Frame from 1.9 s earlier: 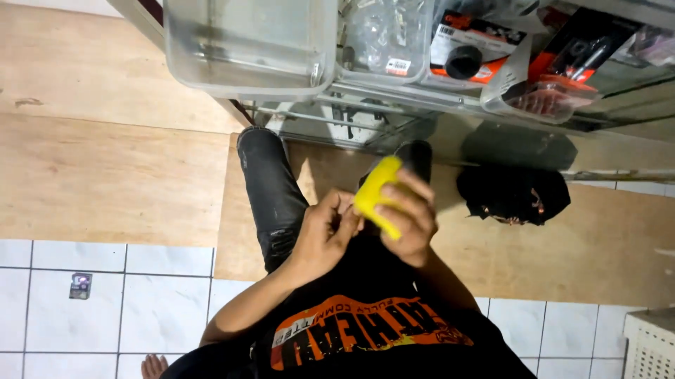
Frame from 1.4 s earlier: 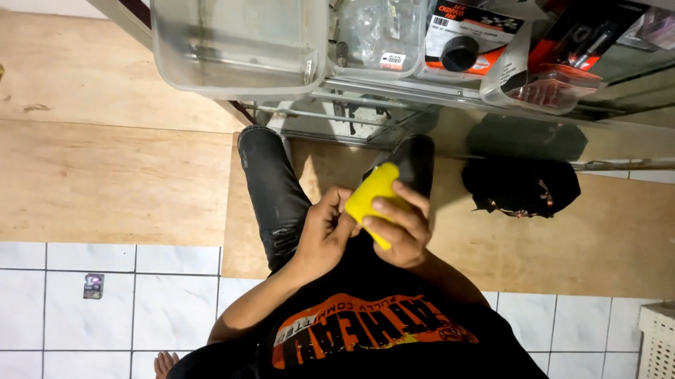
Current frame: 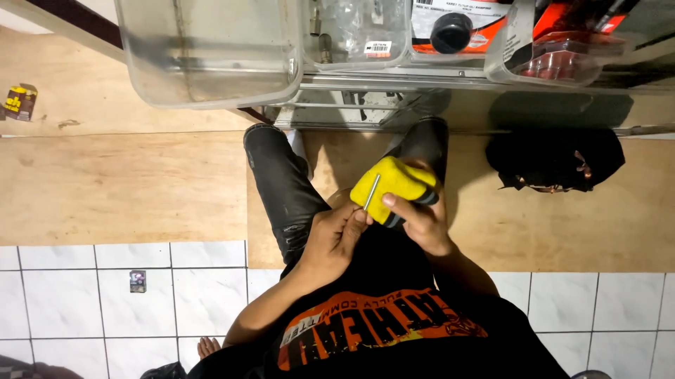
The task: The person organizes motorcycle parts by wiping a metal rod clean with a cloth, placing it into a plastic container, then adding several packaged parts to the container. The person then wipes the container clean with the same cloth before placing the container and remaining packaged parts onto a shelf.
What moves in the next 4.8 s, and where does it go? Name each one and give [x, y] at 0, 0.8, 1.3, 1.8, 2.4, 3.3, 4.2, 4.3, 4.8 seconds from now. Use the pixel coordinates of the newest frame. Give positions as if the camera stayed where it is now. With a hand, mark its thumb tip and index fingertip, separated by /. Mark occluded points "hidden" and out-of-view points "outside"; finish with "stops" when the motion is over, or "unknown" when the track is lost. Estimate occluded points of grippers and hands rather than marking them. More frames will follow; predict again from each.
yellow cloth with dark edging: [392, 189] [397, 188] [404, 184] [392, 178] [374, 200] [396, 166] [369, 190] [364, 190] [380, 156]
thin metal rod (long bolt): [371, 193] [378, 197] [379, 209] [356, 216] [351, 206] [346, 192] [354, 197] [355, 198] [360, 200]
left hand: [363, 212]/[368, 222] [365, 215]/[371, 229] [360, 222]/[362, 221] [371, 212]/[371, 202] [357, 207]/[363, 197] [344, 201]/[350, 208] [353, 208]/[352, 204] [357, 210]/[356, 203] [354, 210]/[351, 214]
right hand: [390, 196]/[393, 170] [390, 196]/[390, 168] [394, 195]/[396, 160] [387, 189]/[395, 160] [379, 224]/[376, 211] [394, 170]/[395, 167] [373, 220]/[374, 207] [359, 204]/[361, 203] [382, 162]/[380, 153]

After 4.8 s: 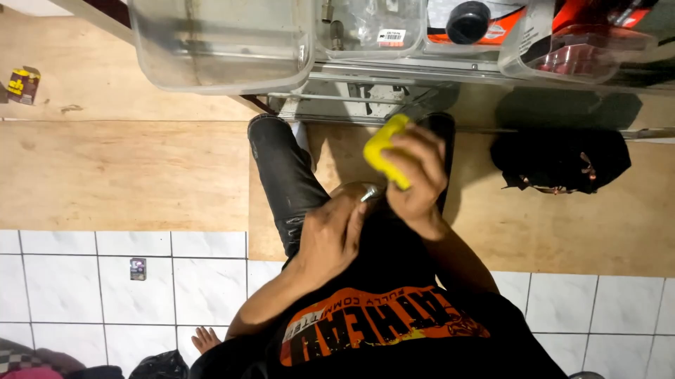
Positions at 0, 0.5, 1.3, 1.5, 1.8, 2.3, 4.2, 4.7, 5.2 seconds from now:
yellow cloth with dark edging: [387, 151] [405, 153] [403, 162] [374, 190] [379, 197] [358, 209] [382, 189] [379, 193] [375, 188]
thin metal rod (long bolt): [366, 196] [360, 191] [362, 195] [357, 191] [348, 183] [331, 170] hidden hidden hidden
left hand: [360, 206]/[357, 209] [355, 198]/[361, 195] [351, 199]/[361, 220] [347, 195]/[364, 207] [352, 196]/[361, 214] [331, 176]/[351, 173] unknown
right hand: [389, 157]/[387, 148] [402, 156]/[413, 143] [399, 170]/[416, 152] [376, 199]/[384, 197] [377, 202]/[388, 193] [356, 212]/[363, 204] [379, 198]/[383, 177] [377, 206]/[379, 184] [374, 201]/[376, 179]

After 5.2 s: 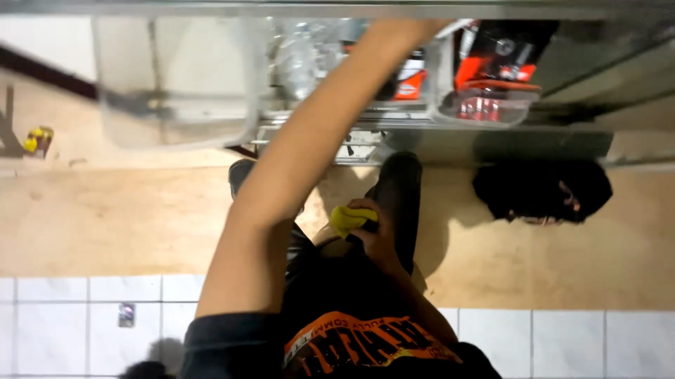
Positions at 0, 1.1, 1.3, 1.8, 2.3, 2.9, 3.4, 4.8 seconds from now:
yellow cloth with dark edging: [352, 219] [387, 225] [382, 228] [445, 139] [354, 166] [310, 162] [334, 166] [403, 191]
left hand: [467, 14]/[460, 2] [294, 225]/[286, 215] [310, 233]/[303, 219] [296, 160]/[290, 146] [334, 222]/[307, 158] [259, 163]/[268, 150] [271, 172]/[283, 158] [326, 223]/[316, 208]
right hand: [352, 231]/[353, 210] [374, 236]/[378, 218] [374, 236]/[377, 220] [435, 162]/[452, 134] [352, 163]/[351, 131] [320, 193]/[324, 168] [368, 166]/[364, 156] [446, 169]/[464, 156]

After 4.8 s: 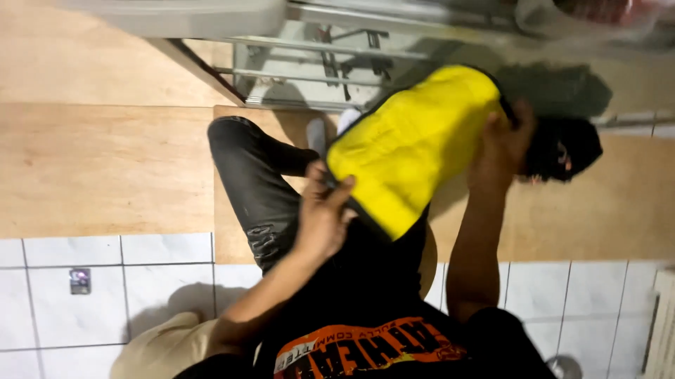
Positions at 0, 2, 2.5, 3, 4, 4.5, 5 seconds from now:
yellow cloth with dark edging: [415, 147] hidden hidden outside stops
small clear tub of bagged metal parts: outside outside outside outside outside [388, 144] [478, 209]

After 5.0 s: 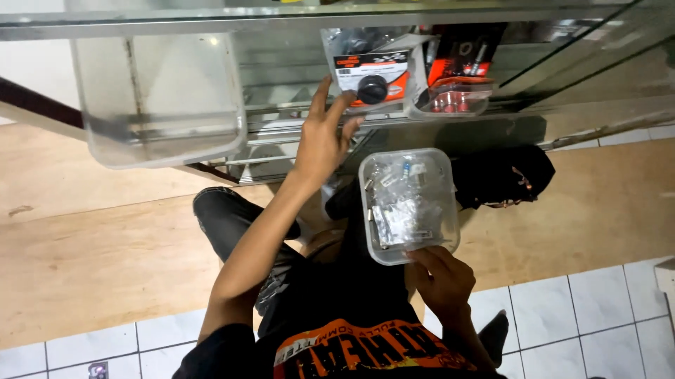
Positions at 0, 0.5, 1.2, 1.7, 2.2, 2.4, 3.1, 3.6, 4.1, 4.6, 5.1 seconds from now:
small clear tub of bagged metal parts: [409, 205] [436, 200] [357, 85] [327, 77] stops
clear tub of red-and-black packaged parts: [369, 69] [328, 133] [260, 224] [238, 237] [231, 245] [245, 252] [292, 265] [203, 316] [183, 318] [157, 337] [160, 326]
black spring in orange-and-white blister pack: hidden [309, 82] [248, 180] [240, 183] [250, 188] [271, 186] [326, 188] [284, 218] [277, 130] [217, 38] [210, 41]
left hand: [357, 117]/[350, 96] [310, 198]/[312, 187] [270, 285]/[268, 279] [266, 286]/[266, 280] [264, 293]/[269, 286] [270, 296]/[277, 289] [235, 313]/[243, 244] [252, 301]/[258, 238] [244, 301]/[250, 238] [226, 309]/[228, 242] [221, 308]/[222, 243]
right hand: [414, 257]/[412, 250] [441, 252]/[447, 245] [369, 135]/[368, 127] [286, 144]/[283, 103] [258, 166]/[253, 152] [275, 170]/[269, 139] [355, 193]/[334, 185] [290, 219]/[284, 196] [296, 101]/[302, 104] outside/[221, 8] [204, 10]/[216, 14]

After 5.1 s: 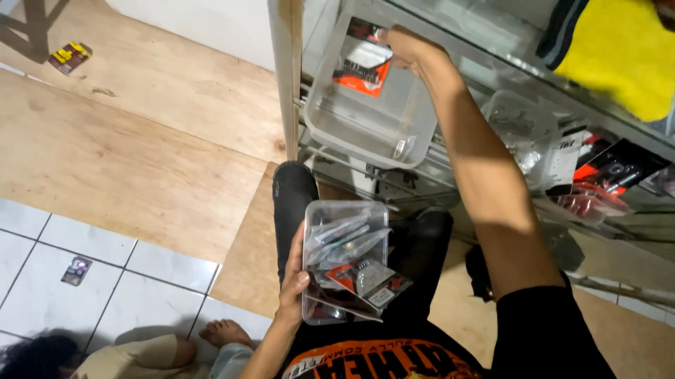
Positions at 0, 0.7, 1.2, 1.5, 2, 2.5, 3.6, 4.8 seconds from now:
clear tub of red-and-black packaged parts: [346, 262] [348, 250] [351, 253] [343, 253] [331, 250] [333, 248] [343, 244] [342, 232]
black spring in orange-and-white blister pack: [365, 58] [353, 74] stops
clear bag with dark green ring: hidden [341, 214] [372, 177] [405, 78] [394, 79] [387, 69] [391, 87] [391, 87]
clear bag with black ring and white label: hidden hidden hidden [339, 231] [328, 225] [330, 225] [391, 137] [342, 118]
left hand: [304, 274]/[309, 219] [303, 261]/[316, 209] [309, 265]/[319, 212] [299, 266]/[310, 210] [289, 264]/[297, 209] [292, 262]/[299, 207] [302, 259]/[308, 207] [299, 248]/[305, 197]
right hand: [381, 35]/[382, 42] [375, 123]/[365, 106] [397, 147]/[394, 144] [431, 59]/[430, 55] [410, 54]/[411, 34] [390, 94]/[398, 31] [415, 111]/[414, 106] [356, 243]/[343, 224]

